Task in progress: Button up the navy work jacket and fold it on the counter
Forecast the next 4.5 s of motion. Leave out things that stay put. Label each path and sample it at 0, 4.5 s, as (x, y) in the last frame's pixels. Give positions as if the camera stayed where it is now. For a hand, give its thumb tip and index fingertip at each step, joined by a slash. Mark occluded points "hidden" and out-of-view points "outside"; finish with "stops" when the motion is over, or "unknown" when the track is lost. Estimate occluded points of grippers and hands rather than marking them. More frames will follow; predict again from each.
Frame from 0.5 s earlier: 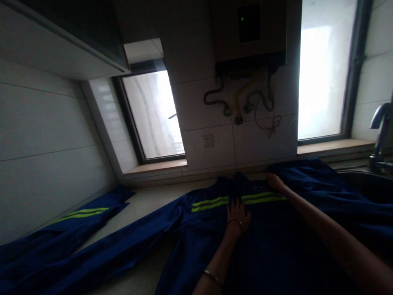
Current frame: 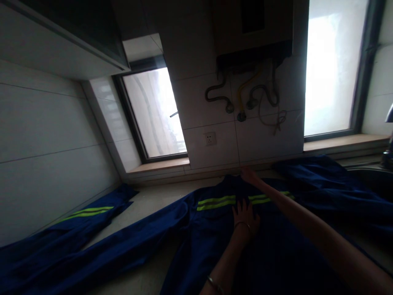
right hand: (243, 174)/(240, 171) (285, 197)/(282, 191)

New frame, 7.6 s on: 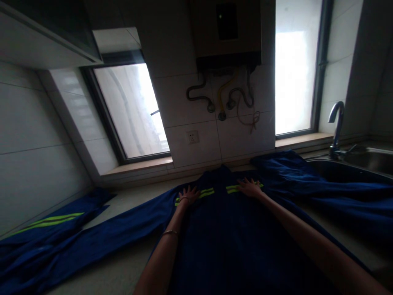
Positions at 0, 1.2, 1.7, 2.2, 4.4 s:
left hand: (200, 192)/(197, 187) (219, 192)/(214, 186) (219, 193)/(214, 187) (217, 193)/(215, 187) (238, 221)/(224, 229)
right hand: (237, 187)/(238, 180) (235, 183)/(238, 178) (226, 167)/(226, 164) (214, 186)/(219, 182) (225, 180)/(222, 178)

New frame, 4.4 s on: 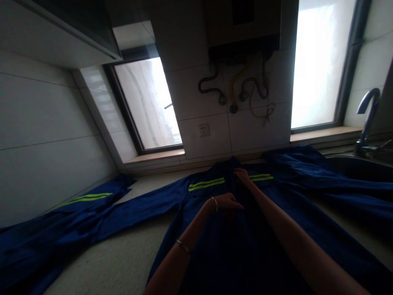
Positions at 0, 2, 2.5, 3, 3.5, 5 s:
right hand: (234, 172)/(232, 170) (233, 173)/(231, 172) (231, 175)/(229, 175) (229, 173)/(227, 174) (228, 172)/(226, 172) (225, 174)/(223, 174)

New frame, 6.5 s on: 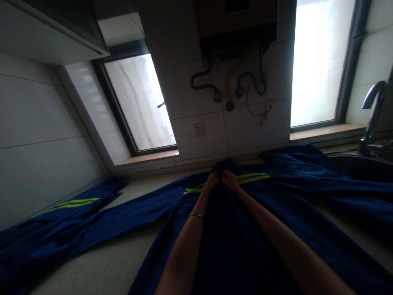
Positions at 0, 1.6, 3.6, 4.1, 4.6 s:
navy work jacket with neon stripes: (230, 221) (230, 221) (245, 253) (249, 272) outside

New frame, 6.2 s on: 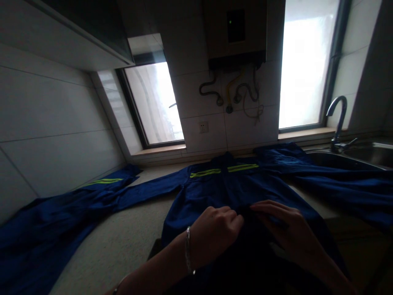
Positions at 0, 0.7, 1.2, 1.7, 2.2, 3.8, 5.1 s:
navy work jacket with neon stripes: (235, 205) (235, 204) (235, 204) (235, 204) (234, 205) (233, 207) (230, 198)
left hand: (235, 225)/(237, 227) (241, 225)/(245, 212) (242, 220)/(247, 209) (242, 235)/(240, 232) (207, 187)/(206, 187) unknown
right hand: (262, 215)/(251, 210) (263, 229)/(257, 222) (261, 228)/(259, 231) (256, 232)/(256, 243) (272, 272)/(271, 283) (244, 255)/(233, 236) (231, 175)/(234, 170)

